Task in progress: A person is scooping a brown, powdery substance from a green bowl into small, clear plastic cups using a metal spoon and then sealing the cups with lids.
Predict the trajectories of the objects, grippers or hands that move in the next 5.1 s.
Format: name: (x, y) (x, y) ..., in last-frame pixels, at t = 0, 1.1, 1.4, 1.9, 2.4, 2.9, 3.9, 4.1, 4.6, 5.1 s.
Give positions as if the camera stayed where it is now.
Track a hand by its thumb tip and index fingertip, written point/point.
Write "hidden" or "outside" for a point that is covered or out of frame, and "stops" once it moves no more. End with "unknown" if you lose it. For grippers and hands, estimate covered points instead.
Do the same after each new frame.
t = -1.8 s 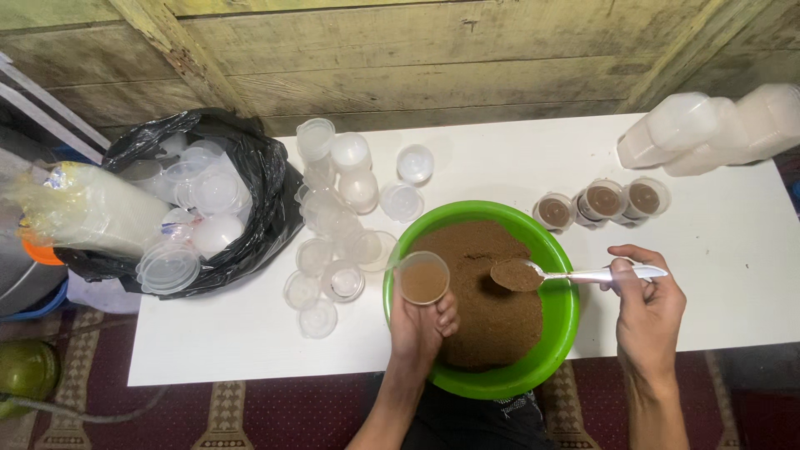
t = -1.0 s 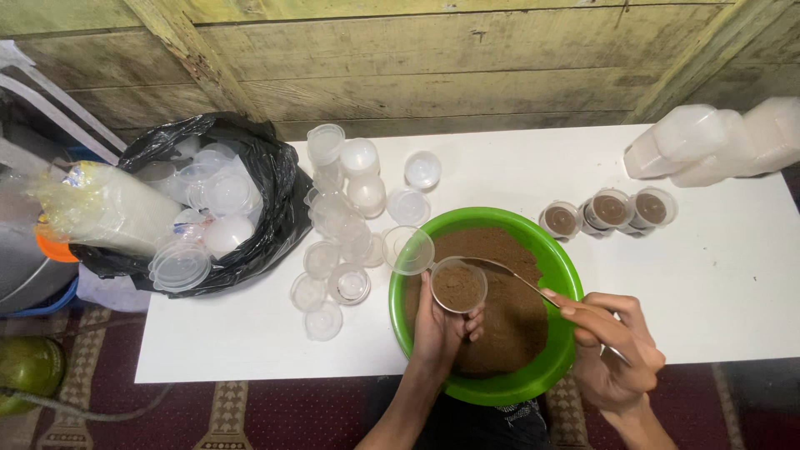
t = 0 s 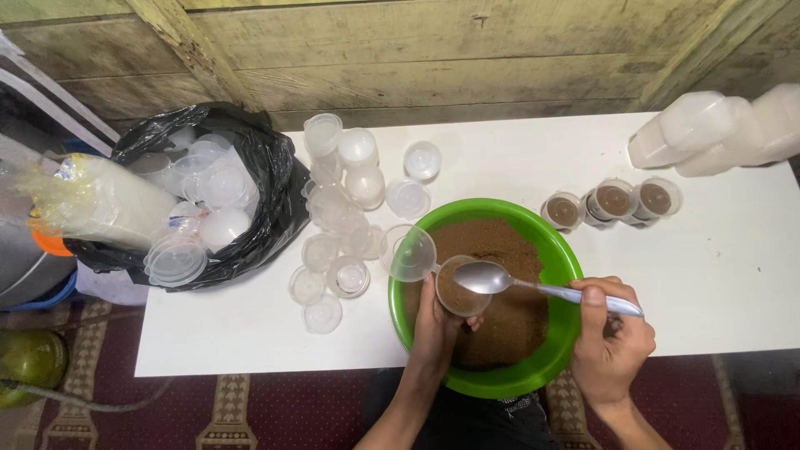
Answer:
metal spoon: (544, 289) (531, 285) (531, 279) (543, 275) (538, 280) (553, 299) (558, 267) (535, 270) (557, 286) (529, 304)
clear plastic cup with hinged lid: (462, 286) (462, 274) (462, 276) (465, 279) (457, 274) (451, 273) (460, 276) (464, 279) (463, 285) (462, 286)
left hand: (430, 273)/(476, 270) (434, 274)/(476, 271) (434, 280)/(473, 267) (430, 285)/(448, 256) (419, 287)/(435, 252) (421, 278)/(467, 268) (423, 294)/(441, 253) (429, 292)/(445, 255) (442, 286)/(442, 260) (432, 303)/(443, 265)
right hand: (595, 292)/(578, 287) (581, 268)/(588, 254) (577, 261)/(584, 249) (595, 259)/(606, 259) (587, 277)/(599, 265) (610, 325)/(590, 311) (619, 259)/(632, 255) (586, 275)/(599, 268) (606, 304)/(617, 303) (572, 337)/(582, 341)

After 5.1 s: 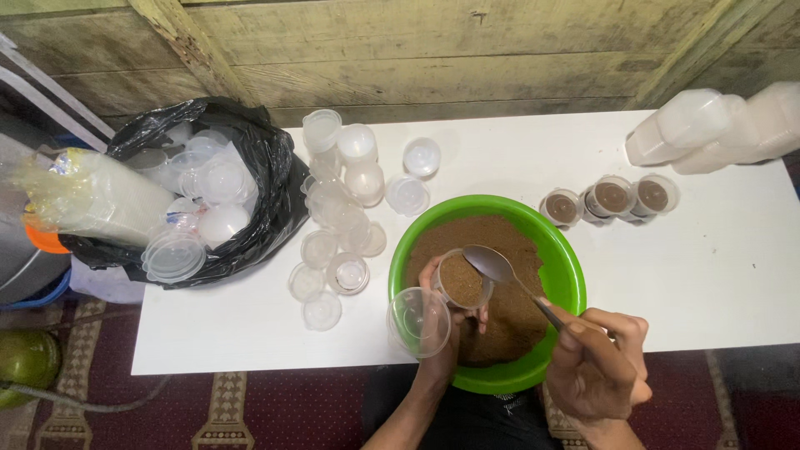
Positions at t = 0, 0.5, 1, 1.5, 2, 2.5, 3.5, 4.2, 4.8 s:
metal spoon: (531, 296) (539, 294) (567, 281) (526, 308) (516, 312) (499, 314) (505, 313) (503, 312) (560, 285)
clear plastic cup with hinged lid: (464, 280) (461, 277) (461, 284) (459, 278) (456, 278) (453, 276) (449, 277) (451, 278) (420, 301)
left hand: (434, 296)/(444, 259) (434, 288)/(441, 258) (470, 305)/(447, 260) (432, 286)/(433, 254) (429, 281)/(433, 257) (449, 288)/(433, 254) (436, 280)/(422, 260) (428, 284)/(423, 261) (389, 269)/(441, 278)
right hand: (574, 329)/(585, 332) (573, 337)/(580, 340) (634, 297)/(619, 293) (572, 337)/(567, 323) (553, 343)/(556, 328) (536, 345)/(538, 328) (539, 344)/(542, 325) (542, 341)/(543, 322) (628, 294)/(612, 289)

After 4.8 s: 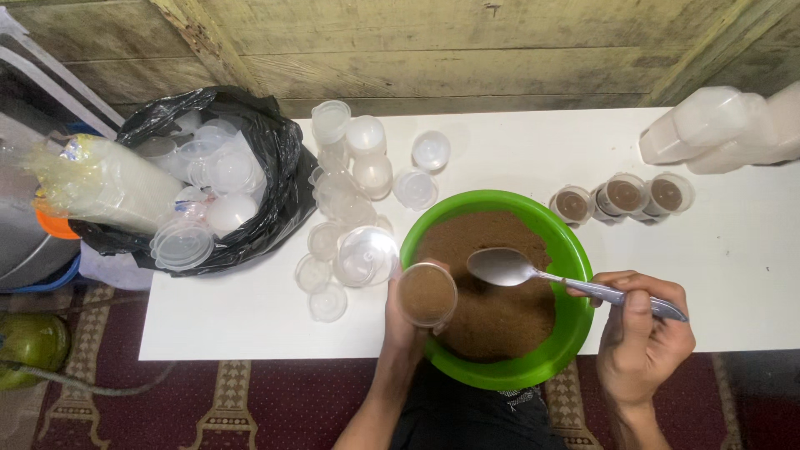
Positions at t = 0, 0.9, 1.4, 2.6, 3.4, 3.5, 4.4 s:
metal spoon: (570, 283) (474, 276) (473, 272) (473, 260) (511, 248) (520, 256) (503, 265)
clear plastic cup with hinged lid: (426, 295) (442, 319) (446, 313) (453, 312) (445, 301) stops
left hand: (397, 262)/(448, 272) (444, 279)/(442, 324) (443, 272)/(450, 328) (444, 278)/(460, 326) (435, 267)/(454, 311) (437, 269)/(450, 308) (430, 261)/(455, 311)
right hand: (641, 294)/(624, 288) (482, 251)/(475, 263) (482, 240)/(475, 254) (481, 223)/(474, 235) (541, 221)/(523, 231) (553, 232)/(540, 244) (535, 241)/(522, 254)

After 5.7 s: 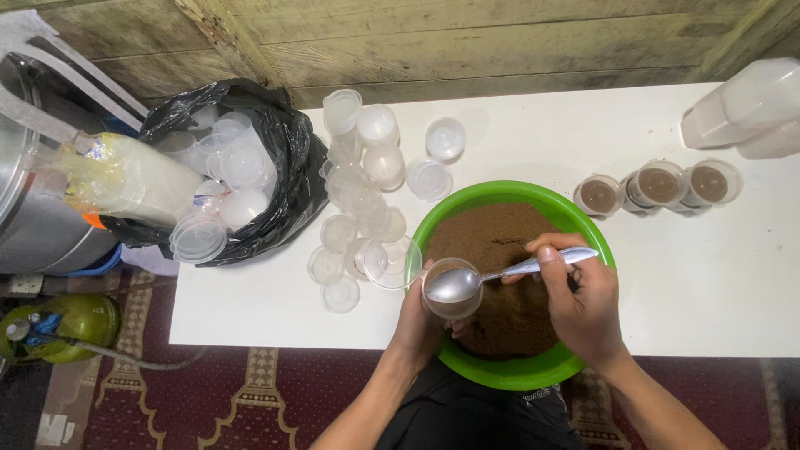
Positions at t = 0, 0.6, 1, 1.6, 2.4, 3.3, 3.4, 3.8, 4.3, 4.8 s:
metal spoon: (510, 270) (527, 270) (531, 271) (529, 284) (514, 318) (512, 312) (514, 312) (508, 319) (515, 317) (550, 325)
left hand: (424, 257)/(465, 300) (432, 268)/(456, 259) (444, 275)/(472, 264) (465, 293)/(474, 281) (424, 264)/(467, 283) (430, 268)/(468, 283) (429, 268)/(471, 281) (423, 268)/(463, 284) (426, 270)/(465, 277) (422, 256)/(486, 281)
right hand: (546, 248)/(529, 255) (562, 252)/(557, 247) (568, 255)/(577, 249) (565, 272)/(581, 275) (555, 375)/(544, 345) (543, 333)/(545, 317) (548, 335)/(549, 316) (547, 344)/(538, 324) (547, 348)/(544, 324) (598, 372)/(593, 338)

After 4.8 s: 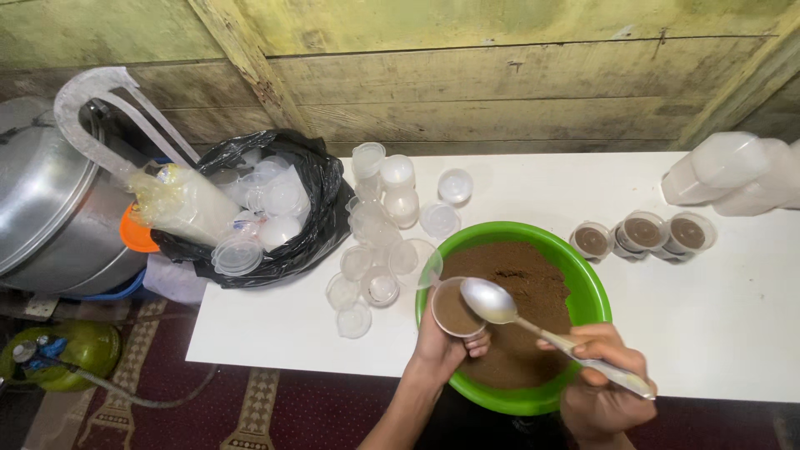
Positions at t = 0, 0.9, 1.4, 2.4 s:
metal spoon: (548, 336) (624, 344) (587, 349) (594, 306)
clear plastic cup with hinged lid: (460, 307) (498, 305) (504, 302) (469, 304)
left hand: (434, 282)/(491, 308) (463, 291)/(513, 294) (481, 316)/(493, 278) (442, 295)/(460, 280)
right hand: (591, 374)/(586, 351) (686, 398)/(667, 367) (641, 392)/(622, 364) (638, 315)/(618, 311)

